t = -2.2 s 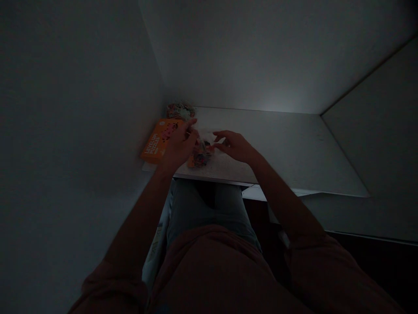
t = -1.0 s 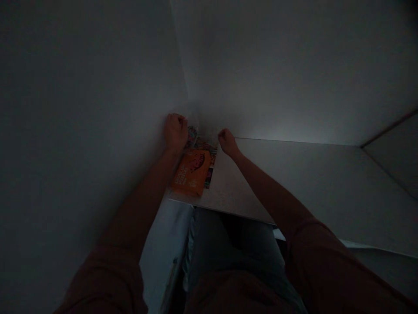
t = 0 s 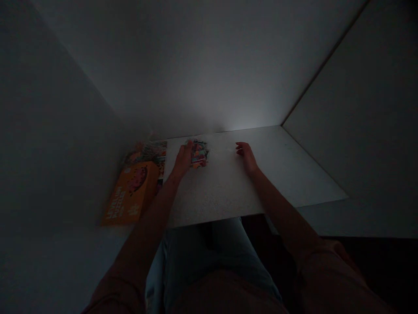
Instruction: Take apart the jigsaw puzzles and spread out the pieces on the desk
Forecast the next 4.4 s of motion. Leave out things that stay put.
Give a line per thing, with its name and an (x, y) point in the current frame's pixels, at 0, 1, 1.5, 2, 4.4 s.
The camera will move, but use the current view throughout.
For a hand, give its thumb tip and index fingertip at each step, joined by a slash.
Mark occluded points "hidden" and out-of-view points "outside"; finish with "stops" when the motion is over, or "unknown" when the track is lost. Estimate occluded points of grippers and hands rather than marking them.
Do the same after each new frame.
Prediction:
clear plastic bag: (204, 152) (216, 145) (199, 137) (144, 132) (134, 174)
left hand: (191, 137)/(196, 146) (201, 121)/(198, 129) (185, 114)/(175, 122) (110, 132)/(102, 135) (152, 166)/(136, 152)
right hand: (242, 142)/(236, 144) (236, 143)/(234, 147) (231, 145)/(234, 148) (228, 147)/(232, 150) (236, 141)/(238, 149)

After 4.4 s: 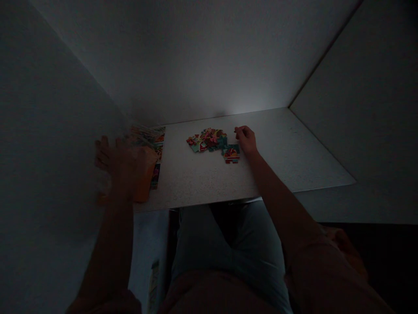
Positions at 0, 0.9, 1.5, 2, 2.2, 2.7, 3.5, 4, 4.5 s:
brown and pink corner puzzle piece: hidden hidden (215, 160) (215, 160) (215, 159) (211, 174) (207, 173) stops
teal-backed puzzle piece: hidden hidden hidden hidden hidden (232, 134) (226, 128) (202, 138) (193, 133)
left hand: (147, 150)/(129, 135) (204, 146)/(205, 136) (205, 151)/(203, 138) (205, 152)/(203, 140) (212, 165)/(213, 155) (212, 174)/(214, 162) (205, 145)/(204, 143) (200, 135)/(197, 135) (191, 130)/(186, 129)
right hand: (234, 124)/(237, 133) (222, 164)/(220, 147) (215, 151)/(211, 136) (221, 145)/(218, 137) (219, 147)/(216, 138) (222, 143)/(225, 133) (226, 120)/(230, 125) (210, 140)/(212, 139) (210, 140)/(215, 136)

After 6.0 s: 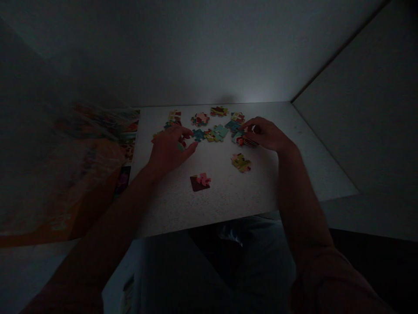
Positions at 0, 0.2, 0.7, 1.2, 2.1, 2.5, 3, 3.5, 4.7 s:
striped red and orange puzzle piece: hidden hidden (250, 138) (216, 145) (220, 122) (221, 121) (241, 160) (262, 155) hidden
red and purple puzzle piece: hidden hidden hidden (208, 146) (201, 151) (199, 166) (194, 175) stops
red and mint puzzle piece: hidden hidden hidden hidden hidden hidden (242, 140) (205, 176) (205, 176)
left hand: (195, 145)/(191, 137) (196, 154)/(192, 139) (191, 147)/(189, 135) (212, 150)/(204, 150) (202, 147)/(192, 148) (199, 151)/(192, 154) (192, 142)/(188, 144) (196, 143)/(191, 145) (192, 139)/(189, 142)
right hand: (240, 138)/(242, 133) (237, 145)/(243, 132) (248, 134)/(256, 129) (215, 134)/(221, 135) (226, 118)/(232, 127) (226, 116)/(234, 127) (245, 144)/(250, 143) (255, 156)/(251, 150) (238, 142)/(249, 134)

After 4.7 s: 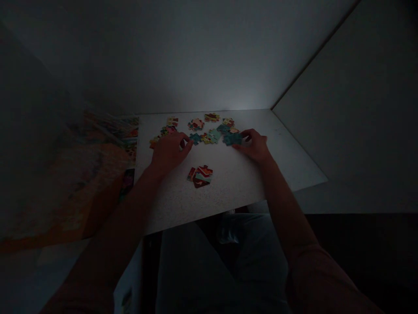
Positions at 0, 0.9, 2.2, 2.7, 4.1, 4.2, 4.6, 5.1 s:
mint, white and red puzzle piece: (233, 139) (219, 142) (206, 167) stops
yellow and pink puzzle piece: hidden (198, 141) (185, 161) stops
mint and white puzzle piece: hidden hidden hidden hidden (216, 131) (214, 135) (194, 163) (194, 163)
mint green puzzle piece: hidden hidden hidden hidden (174, 130) (176, 131) (196, 142) (180, 131)
red patterned puzzle piece: hidden hidden hidden hidden (186, 129) (186, 131) (204, 147) (210, 140)
left hand: (191, 142)/(188, 145) (205, 142)/(204, 142) (175, 144)/(170, 133) (173, 143)/(169, 130) (181, 124)/(174, 124) (178, 123)/(174, 125) (199, 134)/(193, 137) (175, 119)/(175, 125)
right hand: (230, 144)/(239, 137) (221, 144)/(223, 140) (217, 146)/(215, 134) (215, 146)/(216, 138) (220, 134)/(221, 141) (217, 138)/(219, 144) (207, 146)/(208, 147) (215, 138)/(216, 143)

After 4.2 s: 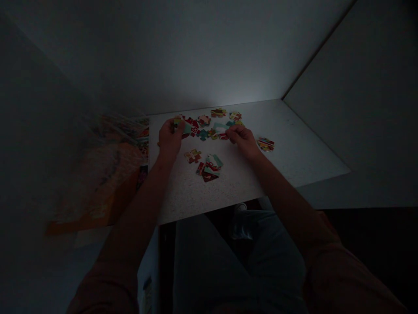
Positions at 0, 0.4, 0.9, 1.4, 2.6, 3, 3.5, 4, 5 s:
mint and white puzzle piece: (221, 129) (202, 158) (202, 158) hidden hidden hidden hidden hidden hidden
mint green puzzle piece: (184, 127) (203, 137) (187, 127) (198, 132) (200, 156) (200, 156) (200, 156) hidden hidden
red patterned puzzle piece: (193, 127) (211, 141) (216, 134) (209, 153) stops
mint green puzzle piece: hidden hidden hidden hidden (220, 130) (221, 128) (219, 125) (198, 158) (198, 158)
left hand: (185, 120)/(181, 122) (206, 129)/(200, 132) (181, 116)/(182, 122) (194, 123)/(192, 124) (193, 132)/(191, 135) (201, 139)/(202, 141) (200, 139)/(196, 131) (190, 123)/(187, 123) (184, 141)/(183, 126)
right hand: (223, 132)/(226, 138) (214, 140)/(216, 142) (222, 132)/(223, 137) (216, 140)/(217, 138) (218, 137)/(227, 128) (218, 132)/(225, 127) (219, 134)/(222, 122) (212, 140)/(214, 128) (214, 134)/(220, 120)

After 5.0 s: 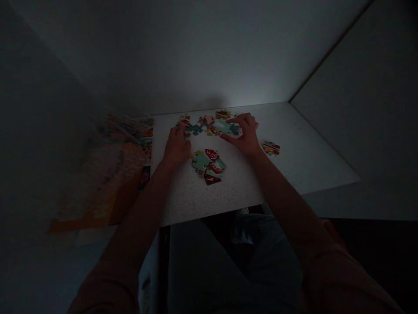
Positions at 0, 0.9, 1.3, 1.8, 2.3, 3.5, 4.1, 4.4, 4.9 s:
pale mint puzzle piece: (223, 126) (214, 153) (214, 153) (214, 153) (214, 153) (214, 153) (214, 153) (214, 153) hidden
red and yellow puzzle piece: hidden (179, 134) (197, 128) (209, 137) (265, 135) (268, 146) hidden hidden hidden
peach puzzle piece with teal back: hidden hidden hidden hidden (233, 129) (233, 129) (229, 130) (231, 120) (211, 155)
left hand: (187, 142)/(186, 127) (186, 134)/(180, 131) (193, 126)/(186, 123) (208, 135)/(199, 135) (189, 141)/(186, 133) (191, 141)/(193, 133) (188, 139)/(186, 132) stops
right hand: (218, 136)/(225, 122) (222, 130)/(226, 135) (221, 132)/(225, 135) (214, 139)/(215, 140) (268, 132)/(270, 138) unknown

